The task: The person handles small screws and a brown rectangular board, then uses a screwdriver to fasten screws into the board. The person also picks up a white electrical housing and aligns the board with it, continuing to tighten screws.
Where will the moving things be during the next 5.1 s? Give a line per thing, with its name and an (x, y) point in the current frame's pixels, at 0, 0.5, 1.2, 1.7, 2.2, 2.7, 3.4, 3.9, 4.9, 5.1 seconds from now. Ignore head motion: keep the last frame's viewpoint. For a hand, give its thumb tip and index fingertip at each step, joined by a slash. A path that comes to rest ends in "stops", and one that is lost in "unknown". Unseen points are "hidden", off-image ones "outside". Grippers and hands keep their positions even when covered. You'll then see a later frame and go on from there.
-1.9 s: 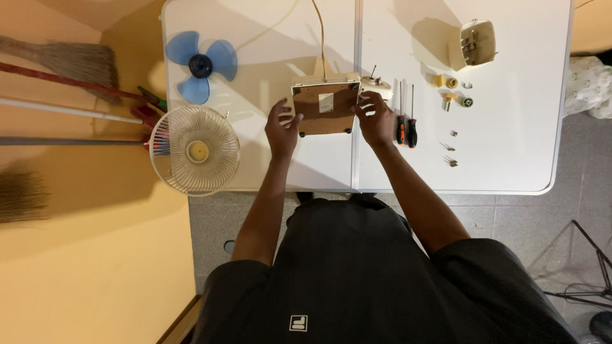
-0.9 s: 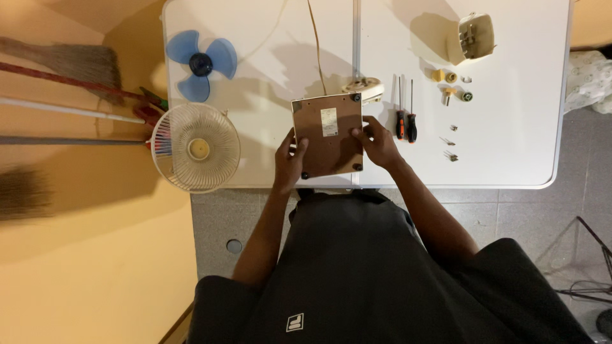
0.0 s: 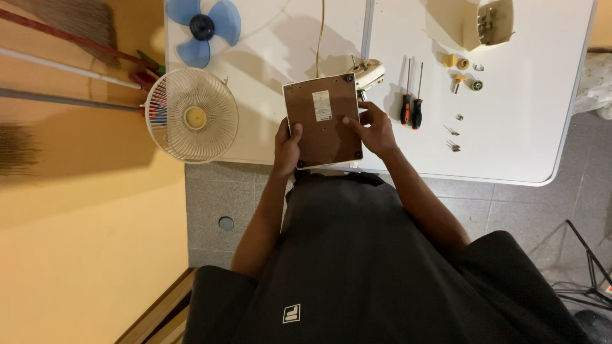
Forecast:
brown rectangular board: (323, 121) (322, 120) (330, 115) (347, 120) (358, 117) (357, 114) (337, 103) (335, 99) stops
white fan body with motor: (364, 75) (364, 77) (367, 76) (385, 81) (401, 78) (400, 77) (378, 73) stops
small metal screw: hidden hidden hidden hidden (476, 147) (478, 145) (358, 130) (356, 136) stops
left hand: (298, 122)/(300, 114) (313, 129)/(300, 114) (315, 123)/(304, 118) (335, 124)/(328, 128) (348, 119)/(337, 114) (348, 117)/(337, 117) (325, 106)/(319, 102) (321, 102)/(314, 98) stops
right hand: (345, 119)/(355, 106) (348, 115)/(349, 108) (357, 107)/(357, 103) (426, 138)/(424, 136) (474, 150)/(478, 151) (479, 146)/(482, 145) (361, 133)/(360, 127) (358, 139)/(354, 136) stops

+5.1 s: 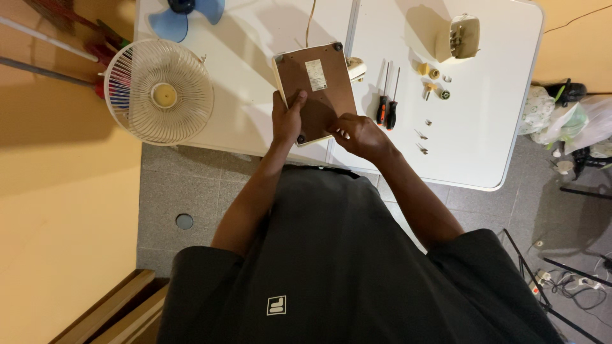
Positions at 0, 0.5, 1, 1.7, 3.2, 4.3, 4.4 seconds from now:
brown rectangular board: (316, 93) (316, 92) (317, 92) (320, 103) (334, 102) (322, 98) (322, 98)
white fan body with motor: (355, 70) (356, 68) (358, 69) (366, 79) (377, 74) (365, 65) (366, 65)
small metal screw: (331, 130) (329, 129) (331, 130) (328, 140) (339, 142) (330, 135) (330, 135)
small metal screw: hidden hidden hidden hidden (404, 108) (322, 98) (322, 98)
left hand: (302, 92)/(294, 90) (304, 92)/(295, 90) (305, 92)/(295, 89) (304, 105)/(301, 101) (322, 100)/(310, 69) (310, 94)/(292, 65) (311, 95)/(292, 65)
right hand: (333, 133)/(331, 128) (331, 136)/(334, 119) (332, 130)/(333, 124) (397, 137)/(403, 149) (403, 108)/(404, 108) (331, 103)/(328, 96) (330, 103)/(327, 95)

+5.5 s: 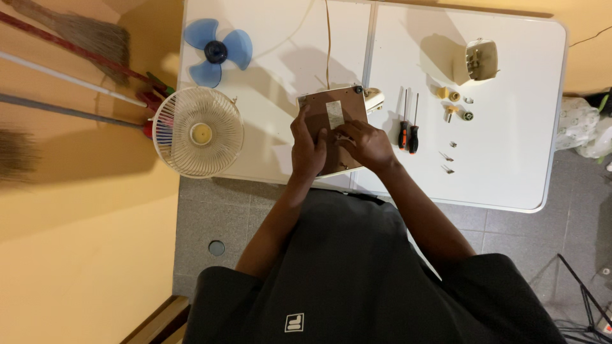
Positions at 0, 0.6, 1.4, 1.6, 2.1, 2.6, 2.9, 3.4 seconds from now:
brown rectangular board: (334, 132) (334, 131) (334, 133) (334, 134) (334, 131) (342, 136) (345, 145) (344, 150)
white fan body with motor: (372, 100) (372, 100) (373, 100) (375, 102) (377, 101) (388, 109) (394, 117) (391, 118)
small metal screw: (344, 165) (343, 165) (344, 168) (343, 169) (343, 165) (349, 173) (349, 179) (346, 184)
small metal screw: (337, 137) (335, 133) (333, 135) (334, 135) (336, 135) (341, 145) (343, 151) (341, 155)
left hand: (324, 129)/(305, 105) (325, 128)/(306, 104) (324, 131)/(306, 106) (325, 131)/(305, 106) (324, 131)/(304, 107) (331, 133)/(311, 111) (336, 139)/(314, 119) (334, 141)/(317, 121)
right hand: (339, 139)/(340, 131) (336, 137)/(342, 130) (338, 140)/(342, 131) (335, 137)/(344, 134) (335, 139)/(344, 134) (400, 144)/(405, 146) (453, 179)/(455, 183) (448, 185)/(448, 184)

